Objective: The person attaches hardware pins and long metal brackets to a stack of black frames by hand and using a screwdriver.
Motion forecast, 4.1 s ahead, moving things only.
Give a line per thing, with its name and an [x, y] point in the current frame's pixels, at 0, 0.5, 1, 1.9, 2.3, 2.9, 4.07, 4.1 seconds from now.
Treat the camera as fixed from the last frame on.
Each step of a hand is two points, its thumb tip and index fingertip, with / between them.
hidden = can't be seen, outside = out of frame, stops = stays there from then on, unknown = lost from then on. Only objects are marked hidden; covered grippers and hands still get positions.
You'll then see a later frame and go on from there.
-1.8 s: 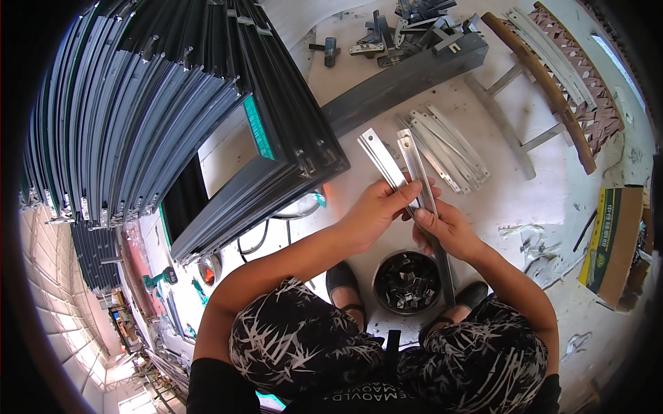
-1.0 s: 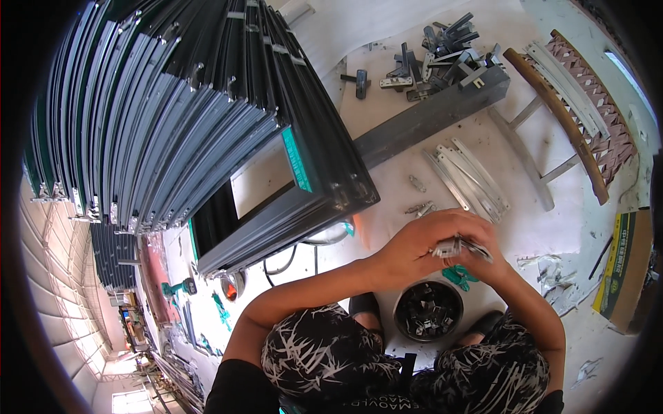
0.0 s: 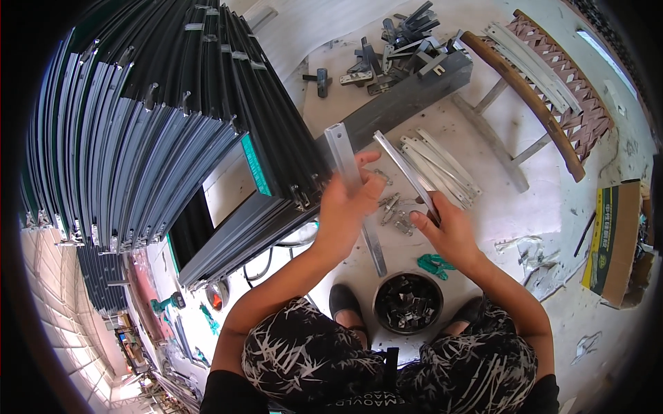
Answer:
long silver metal bracket: [414, 183] [413, 198] [407, 202] [402, 209] [385, 247] [368, 240] [334, 196] [334, 194]
long silver metal bracket: [410, 183] [409, 198] [401, 203] hidden hidden hidden hidden hidden
long silver metal bracket: [357, 197] [356, 200] [369, 206] [304, 234] [326, 237] [331, 227] [317, 246] [321, 244]
long silver metal bracket: [352, 198] [351, 202] [364, 207] [299, 236] [323, 238] [328, 227] [313, 247] [317, 245]
left hand: [375, 174]/[374, 163] [393, 197]/[385, 166] [398, 216]/[404, 193] [331, 250]/[325, 246] [336, 237]/[335, 240] [341, 228]/[332, 213] [332, 246]/[335, 253] [336, 245]/[338, 252]
right hand: [420, 213]/[425, 205] [411, 228]/[412, 204] [407, 231]/[408, 203] [404, 221]/[403, 209] [367, 246]/[367, 253] [354, 242]/[356, 255] [347, 258]/[355, 265] [343, 250]/[351, 257]

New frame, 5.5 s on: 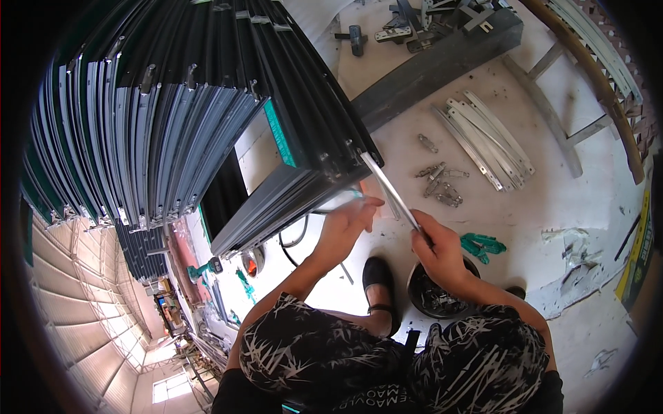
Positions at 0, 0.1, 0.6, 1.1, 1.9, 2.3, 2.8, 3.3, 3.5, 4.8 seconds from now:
long silver metal bracket: [416, 225] [418, 235] [404, 232] [402, 234] [403, 231] [396, 234] [388, 228] [384, 223] [382, 222] [368, 182]
long silver metal bracket: hidden hidden [366, 199] [366, 199] [373, 195] [363, 197] [358, 197] [353, 197] [350, 197] [362, 195]
long silver metal bracket: hidden hidden [363, 200] [363, 200] [371, 196] [361, 198] [355, 198] [350, 198] [347, 197] [359, 196]
left hand: [371, 209]/[379, 203] [372, 212]/[374, 205] [372, 200]/[366, 182] [372, 200]/[364, 183] [376, 195]/[376, 184] [372, 196]/[372, 186] [372, 198]/[373, 193] [370, 201]/[371, 191] [364, 196]/[368, 192] [370, 197]/[371, 211]
right hand: [415, 236]/[411, 224] [413, 237]/[411, 221] [395, 227]/[394, 223] [396, 228]/[394, 232] [399, 225]/[396, 238] [391, 228]/[390, 241] [387, 226]/[387, 239] [380, 217]/[386, 226] [379, 222]/[382, 232] [393, 251]/[398, 260]

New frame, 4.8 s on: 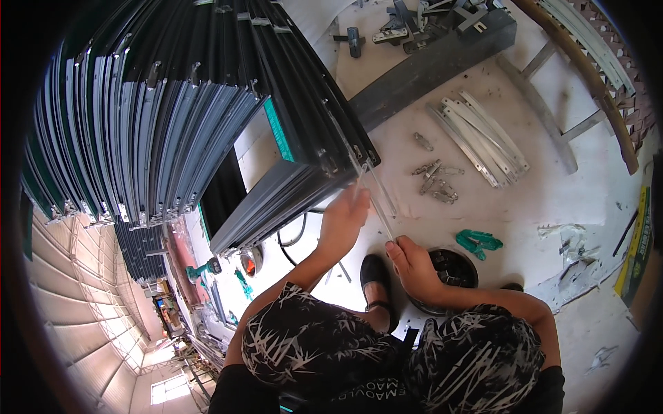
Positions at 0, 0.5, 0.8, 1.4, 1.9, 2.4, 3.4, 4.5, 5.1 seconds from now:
long silver metal bracket: [364, 179] [365, 181] [365, 182] [353, 157] [345, 150] [352, 153] [339, 140] [340, 134] [340, 134]
long silver metal bracket: [357, 191] [358, 206] [359, 217] [356, 202] [340, 223] [346, 217] [339, 220] [398, 226] [402, 236]
long silver metal bracket: [354, 193] [356, 207] [355, 218] [353, 203] [338, 224] [343, 218] [336, 222] [385, 228] [397, 237]
left hand: [365, 193]/[366, 208] [370, 194]/[381, 202] [372, 200]/[385, 212] [362, 183]/[374, 194] [354, 207]/[365, 224] [358, 201]/[368, 219] [354, 206]/[361, 222] [388, 238]/[407, 200] [395, 247]/[408, 229]
right hand: [388, 246]/[394, 256] [383, 235]/[388, 249] [382, 239]/[387, 250] [376, 217]/[379, 230] [369, 209]/[377, 220] [369, 202]/[377, 216] [366, 197]/[375, 208] [411, 236]/[413, 210] [408, 245]/[405, 222]

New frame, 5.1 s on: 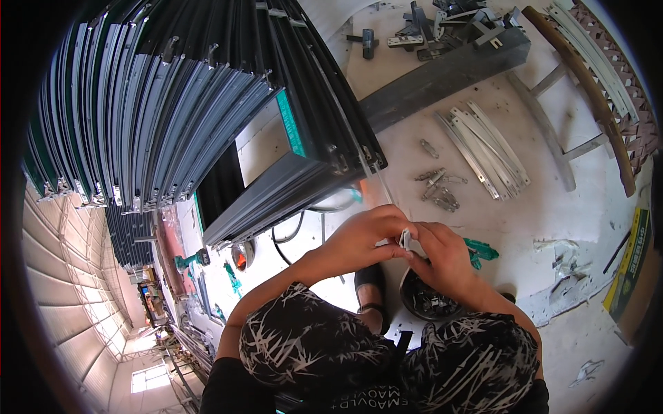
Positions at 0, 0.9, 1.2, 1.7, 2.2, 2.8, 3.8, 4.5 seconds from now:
long silver metal bracket: [408, 241] [377, 236] [380, 234] [370, 243] [363, 246] [361, 244] [361, 239] [351, 200]
long silver metal bracket: [403, 241] [296, 207] [313, 208] [317, 204] [321, 204] [318, 201] [318, 198] [266, 205]
left hand: [401, 251]/[415, 235] [310, 195]/[319, 202] [327, 197]/[333, 187] [338, 194]/[338, 191] [338, 187]/[335, 192] [338, 184]/[336, 190] [339, 184]/[340, 192] [268, 177]/[283, 181]
right hand: [412, 250]/[412, 227] [368, 235]/[373, 255] [369, 224]/[372, 244] [358, 227]/[363, 247] [354, 228]/[360, 249] [354, 227]/[358, 249] [359, 237]/[353, 261] [364, 263]/[366, 280]

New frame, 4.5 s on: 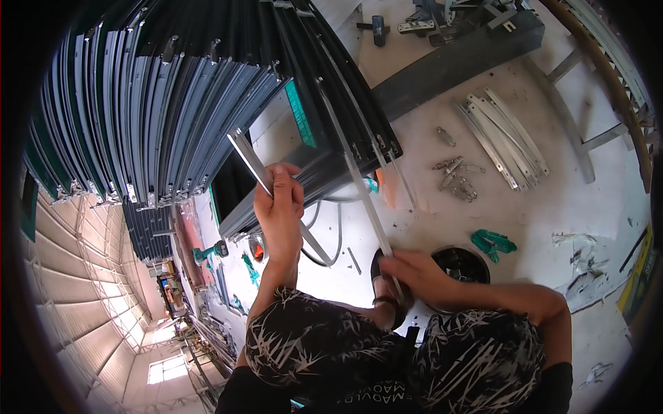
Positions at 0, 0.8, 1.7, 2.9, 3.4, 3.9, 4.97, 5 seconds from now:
long silver metal bracket: [386, 145] [386, 145] [386, 145] [390, 150] [374, 135] [376, 116] [370, 112] [371, 112]
long silver metal bracket: [363, 190] [337, 122] stops
long silver metal bracket: [278, 197] [361, 230] [376, 236] [402, 215] stops
small metal latch pin: hidden hidden [490, 184] [420, 220] [404, 180] [392, 158] [385, 149] [386, 149]
left hand: [278, 168]/[294, 172] [363, 231]/[383, 247] [419, 239]/[413, 236] [406, 197]/[417, 199] [392, 172]/[406, 178] [389, 177]/[399, 176] [374, 179]/[386, 179] [375, 180]/[386, 180]
right hand: [377, 254]/[379, 272] [408, 205]/[411, 208] [504, 197]/[505, 194] [432, 219]/[423, 232] [413, 176]/[400, 187] [398, 152]/[397, 172] [386, 156]/[393, 174] [387, 157]/[395, 174]

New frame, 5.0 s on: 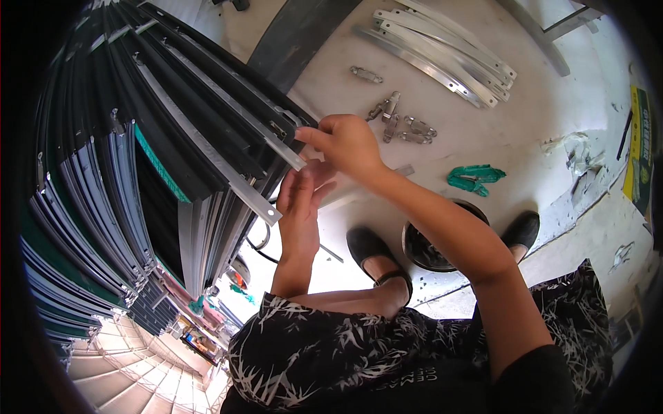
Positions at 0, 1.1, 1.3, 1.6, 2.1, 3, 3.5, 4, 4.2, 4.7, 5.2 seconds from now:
long silver metal bracket: [255, 92] [242, 95] stops
long silver metal bracket: [245, 114] [245, 114] [239, 112] [238, 113] [238, 112] [243, 111] [248, 116] [228, 98] [217, 82] [217, 81] [226, 84]
small metal latch pin: [421, 127] [330, 171] [325, 168] [318, 167] [320, 164] [316, 172] [328, 172] [293, 144] [282, 128] [285, 123] [289, 118]
small metal latch pin: [413, 138] [413, 138] [413, 138] [413, 138] [413, 138] [413, 138] [413, 138] [413, 138] [413, 138] [413, 138] [422, 126]
left hand: [301, 171]/[315, 161] [305, 175]/[315, 160] [305, 175]/[312, 160] [303, 175]/[313, 160] [300, 168]/[312, 156] [288, 165]/[314, 150] [308, 171]/[333, 154] [288, 159]/[325, 138] [277, 149]/[315, 126] [303, 169]/[331, 149] [366, 201]/[360, 182]
right hand: [301, 135]/[322, 148] [331, 153]/[323, 158] [322, 147]/[320, 150] [320, 148]/[319, 153] [316, 146]/[320, 154] [322, 186]/[318, 158] [328, 186]/[319, 159] [304, 161]/[296, 139] [289, 146]/[281, 122] [286, 149]/[273, 118] [412, 124]/[410, 112]

